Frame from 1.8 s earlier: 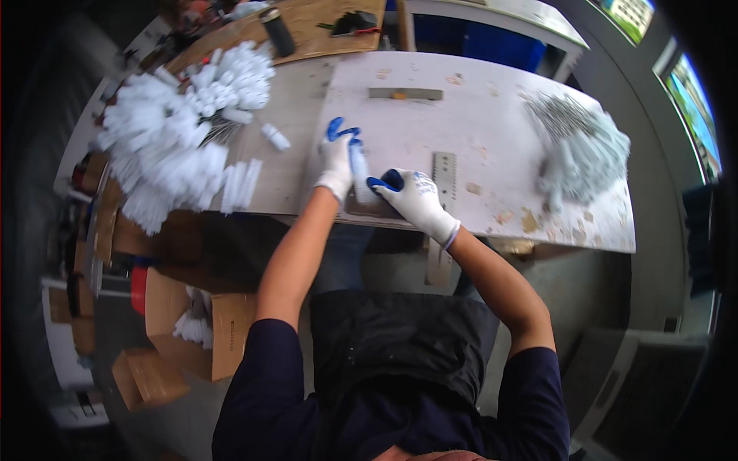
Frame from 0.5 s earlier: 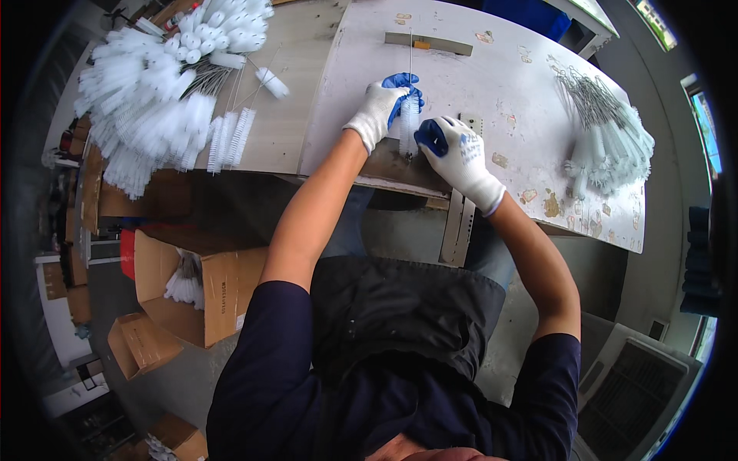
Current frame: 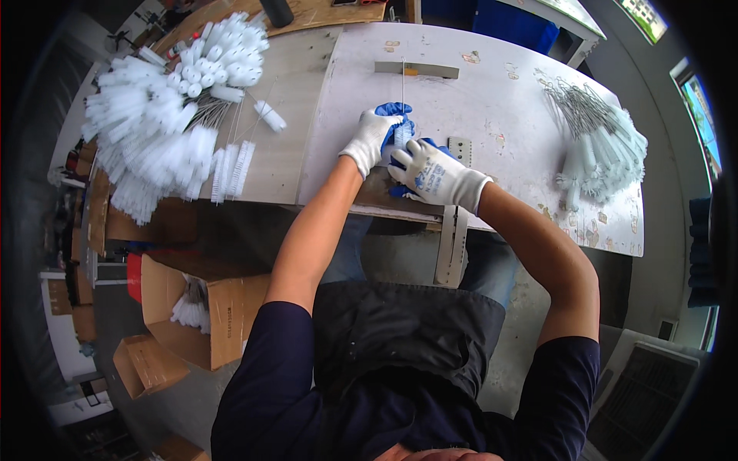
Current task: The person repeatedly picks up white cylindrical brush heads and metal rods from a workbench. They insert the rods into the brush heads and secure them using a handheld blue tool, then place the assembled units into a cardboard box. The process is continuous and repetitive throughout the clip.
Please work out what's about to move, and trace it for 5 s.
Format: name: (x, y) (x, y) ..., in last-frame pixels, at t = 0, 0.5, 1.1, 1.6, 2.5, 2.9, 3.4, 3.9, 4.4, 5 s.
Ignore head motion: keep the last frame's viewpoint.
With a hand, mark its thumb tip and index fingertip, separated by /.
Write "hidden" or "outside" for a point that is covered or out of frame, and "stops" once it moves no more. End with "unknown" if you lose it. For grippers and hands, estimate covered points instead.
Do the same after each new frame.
white bottle brush with wire handle: (402, 138) (421, 139) hidden hidden hidden hidden hidden (437, 238) (397, 216) (385, 208)
left hand: (404, 117)/(409, 111) (431, 122)/(433, 116) (364, 137)/(364, 122) (366, 138)/(368, 127) (363, 136)/(358, 125) (362, 133)/(358, 125) (361, 133)/(358, 124) (429, 235)/(434, 229) (386, 227)/(396, 239) (358, 224)/(363, 223)
right hand: (404, 189)/(400, 171) (405, 189)/(409, 178) (411, 187)/(418, 180) (411, 185)/(416, 180) unknown

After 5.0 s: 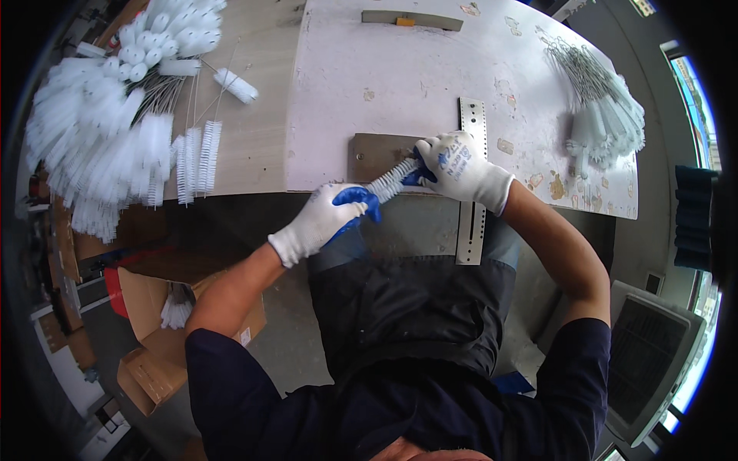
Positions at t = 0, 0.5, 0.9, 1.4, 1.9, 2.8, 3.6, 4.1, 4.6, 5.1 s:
white bottle brush with wire handle: (392, 181) (371, 160) (373, 141) (404, 132) (386, 119) (611, 110) hidden hidden hidden hidden
white bottle brush with wire handle: (209, 157) (209, 157) (209, 157) (209, 157) (190, 163) (327, 145) (394, 115) (399, 114) (409, 111) (410, 106)
left hand: (365, 205)/(370, 202) (320, 187)/(330, 170) (333, 104)/(337, 92) (414, 77)/(424, 79) (226, 127)/(211, 119) (316, 107)/(319, 96) (371, 72)/(386, 66) (391, 71)/(398, 67) (408, 72)/(420, 67) (411, 75)/(421, 71)
right hand: (419, 177)/(429, 155) (410, 168)/(424, 156) (406, 163)/(421, 151) (401, 159)/(419, 152) (400, 156)/(414, 139) (615, 134)/(623, 124) (421, 152)/(428, 146) (406, 121)/(413, 124) (412, 131)/(422, 122) (418, 155)/(400, 136)

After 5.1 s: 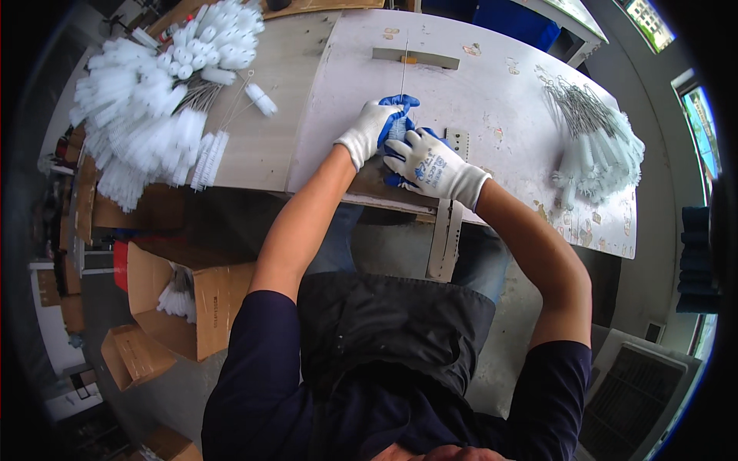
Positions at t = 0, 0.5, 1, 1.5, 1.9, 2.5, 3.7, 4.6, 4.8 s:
white bottle brush with wire handle: (398, 133) (440, 151) (401, 236) (379, 209) (374, 194) (364, 189) (393, 161) (381, 148) (383, 143)
left hand: (405, 107)/(416, 104) (410, 107)/(418, 103) (397, 208)/(406, 206) (373, 213)/(382, 225) (353, 209)/(354, 225) (320, 217)/(322, 196) (393, 113)/(403, 112) (232, 132)/(228, 123) (238, 114)/(231, 106)
right hand: (405, 178)/(390, 160) (397, 184)/(400, 177) (402, 184)/(403, 179) (378, 181)/(404, 188) (394, 205)/(407, 181) (390, 195)/(405, 186) (392, 191)/(404, 180) (389, 177)/(404, 167) (389, 175)/(403, 165)

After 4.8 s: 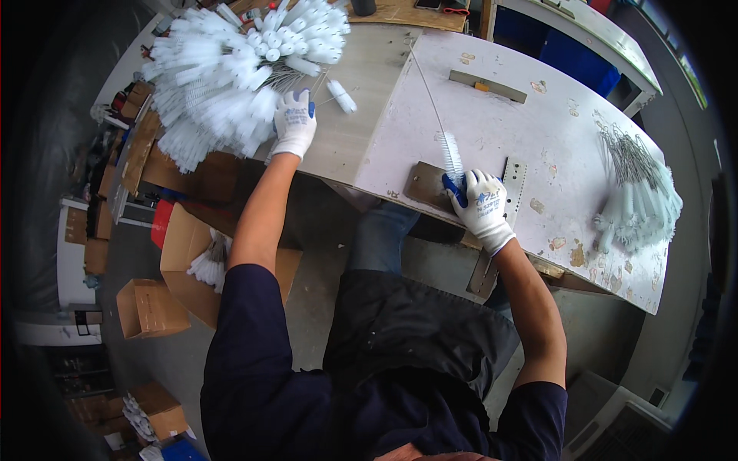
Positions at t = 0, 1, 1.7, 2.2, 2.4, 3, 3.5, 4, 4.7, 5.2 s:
white bottle brush with wire handle: (452, 159) (455, 153) (632, 178) (623, 159) (623, 159) (593, 151) (641, 166) (648, 187) hidden hidden
white bottle brush with wire handle: (341, 96) (380, 86) (418, 120) (420, 119) (449, 134) (421, 136) (422, 131) (422, 134) (427, 134) (437, 125)
white bottle brush with wire handle: (277, 141) hidden (317, 137) stops
left hand: (316, 106)/(311, 97) (368, 88)/(362, 70) (415, 132)/(410, 106) (420, 127)/(418, 110) (443, 135)/(444, 112) (417, 147)/(409, 121) (419, 144)/(414, 118) (413, 144)/(408, 119) (421, 137)/(418, 121) (432, 126)/(440, 116)
right hand: (450, 190)/(464, 183) (447, 180)/(461, 176) (625, 197)/(632, 199) (565, 198)/(571, 195) (502, 171)/(511, 173) (582, 145)/(595, 144) (637, 164)/(635, 161) (656, 194)/(665, 191) (631, 183)/(637, 174) (445, 163)/(448, 161)

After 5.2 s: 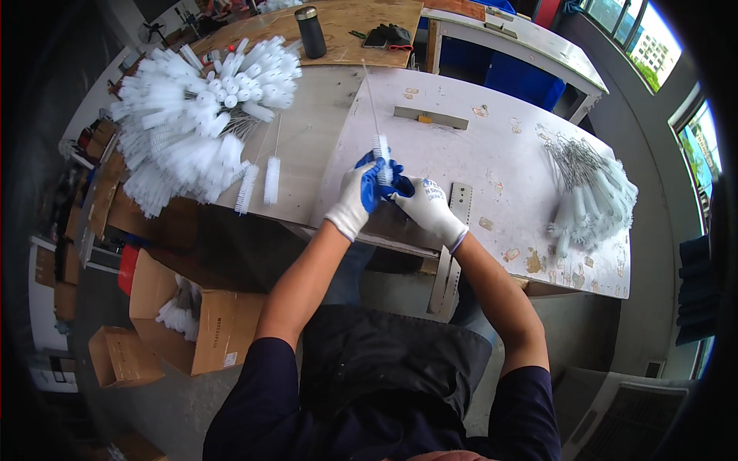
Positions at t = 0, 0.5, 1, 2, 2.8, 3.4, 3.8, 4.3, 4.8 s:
white bottle brush with wire handle: (383, 160) (407, 178) (407, 185) (410, 185) (410, 233) (409, 270) (397, 242) (385, 246) (381, 224)
left hand: (379, 161)/(387, 151) (406, 155)/(412, 154) (409, 158)/(419, 160) (420, 167)/(425, 165) (383, 206)/(387, 200) (412, 258)/(412, 272) (377, 256)/(379, 270) (341, 267)/(344, 251) (346, 226)/(351, 216)
right hand: (394, 195)/(397, 193) (406, 191)/(410, 197) (403, 192)/(414, 202) (411, 224)/(409, 206) (412, 223)/(420, 228) (402, 224)/(414, 233) (422, 241)/(425, 225) (417, 235)/(424, 227) (409, 231)/(421, 220)

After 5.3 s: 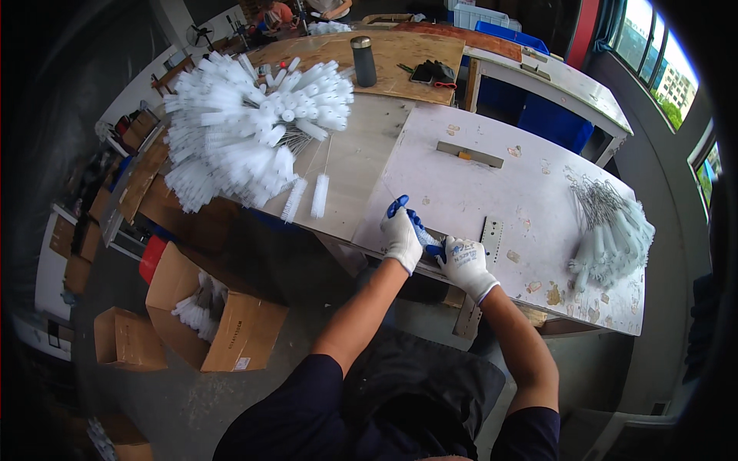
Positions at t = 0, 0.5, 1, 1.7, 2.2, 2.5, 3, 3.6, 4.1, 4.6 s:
white bottle brush with wire handle: (424, 236) (445, 240) (431, 226) (440, 222) (439, 222) (441, 221) (520, 220) hidden hidden hidden
white bottle brush with wire handle: (294, 199) (294, 199) (294, 199) (292, 190) (291, 184) (324, 201) (390, 237) (391, 239) (432, 224) (447, 215)
left hand: (404, 206)/(408, 195) (461, 208)/(471, 209) (430, 195)/(434, 197) (324, 171)/(314, 158) (315, 165)/(313, 164) (337, 149)/(341, 141) (402, 189)/(409, 182) (405, 187)/(412, 183) (429, 169)/(435, 164) (452, 186)/(458, 186)
right hand: (437, 257)/(451, 249) (438, 265)/(449, 257) (433, 252)/(446, 248) (442, 253)/(453, 244) (439, 253)/(452, 247) (440, 249)/(452, 245) (525, 241)/(528, 243) (587, 248)/(594, 245) (431, 231)/(437, 240) (445, 222)/(454, 223)

